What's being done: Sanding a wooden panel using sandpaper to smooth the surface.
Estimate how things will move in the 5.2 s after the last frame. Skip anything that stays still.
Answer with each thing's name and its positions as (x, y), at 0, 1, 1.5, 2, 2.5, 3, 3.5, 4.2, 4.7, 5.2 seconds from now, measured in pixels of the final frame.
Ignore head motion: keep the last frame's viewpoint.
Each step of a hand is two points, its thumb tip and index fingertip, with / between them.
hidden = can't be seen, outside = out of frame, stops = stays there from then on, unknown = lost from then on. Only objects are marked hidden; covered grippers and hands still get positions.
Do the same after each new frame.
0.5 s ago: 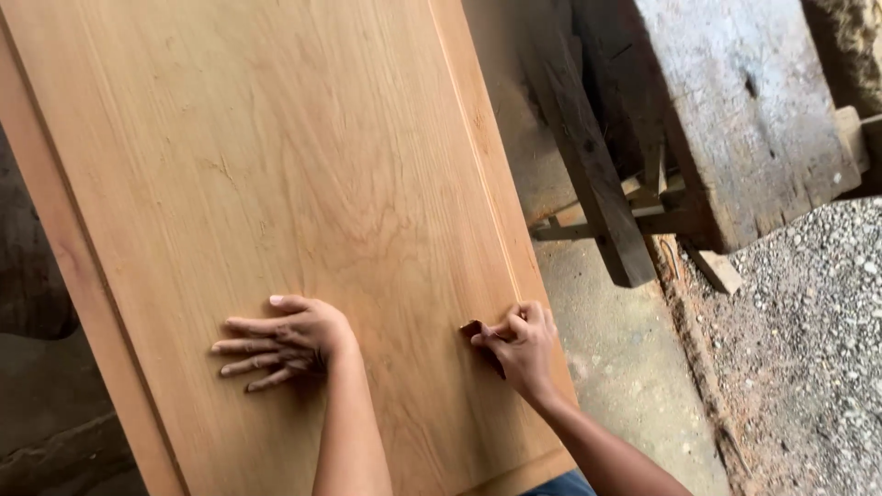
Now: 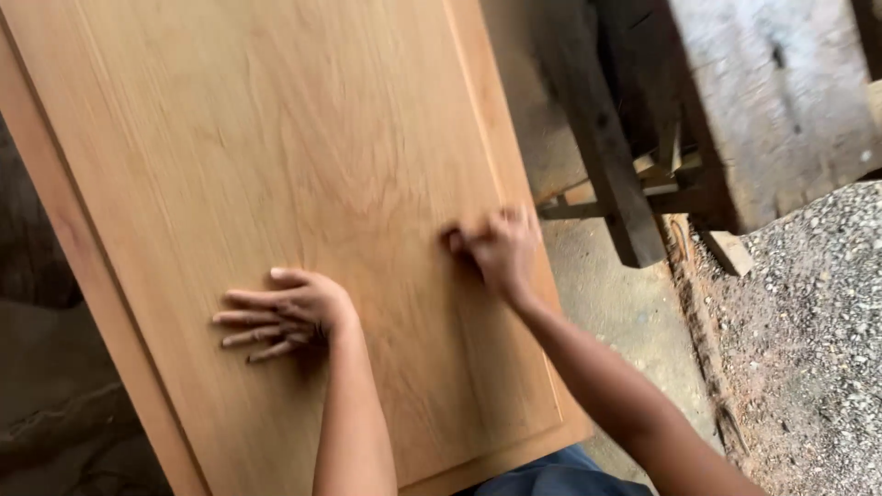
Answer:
dark reddish-brown folded sandpaper: (459, 247) (454, 334) (439, 307) (404, 262) (417, 319) (449, 378) (466, 297) (504, 345) (501, 264) (509, 272)
right hand: (462, 234)/(485, 238) (448, 324)/(477, 327) (441, 285)/(467, 294) (392, 258)/(423, 260) (433, 309)/(440, 280) (446, 375)/(464, 372) (480, 278)/(497, 283) (512, 327)/(536, 339) (499, 250)/(529, 264) (507, 262)/(534, 271)

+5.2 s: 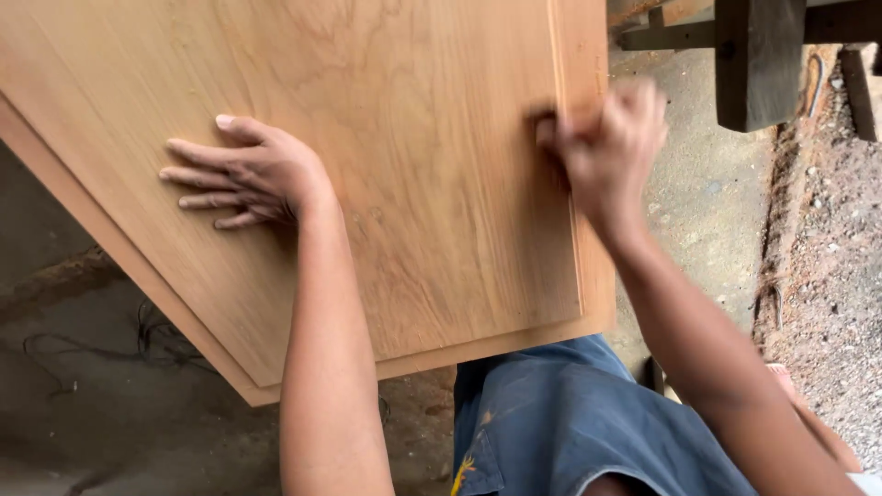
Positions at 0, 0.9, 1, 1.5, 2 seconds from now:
dark reddish-brown folded sandpaper: (547, 135) (555, 273) (556, 280) (546, 212) (556, 256)
right hand: (545, 119)/(585, 136) (568, 258)/(586, 257) (563, 265)/(594, 268) (547, 190)/(583, 203) (545, 247)/(579, 262)

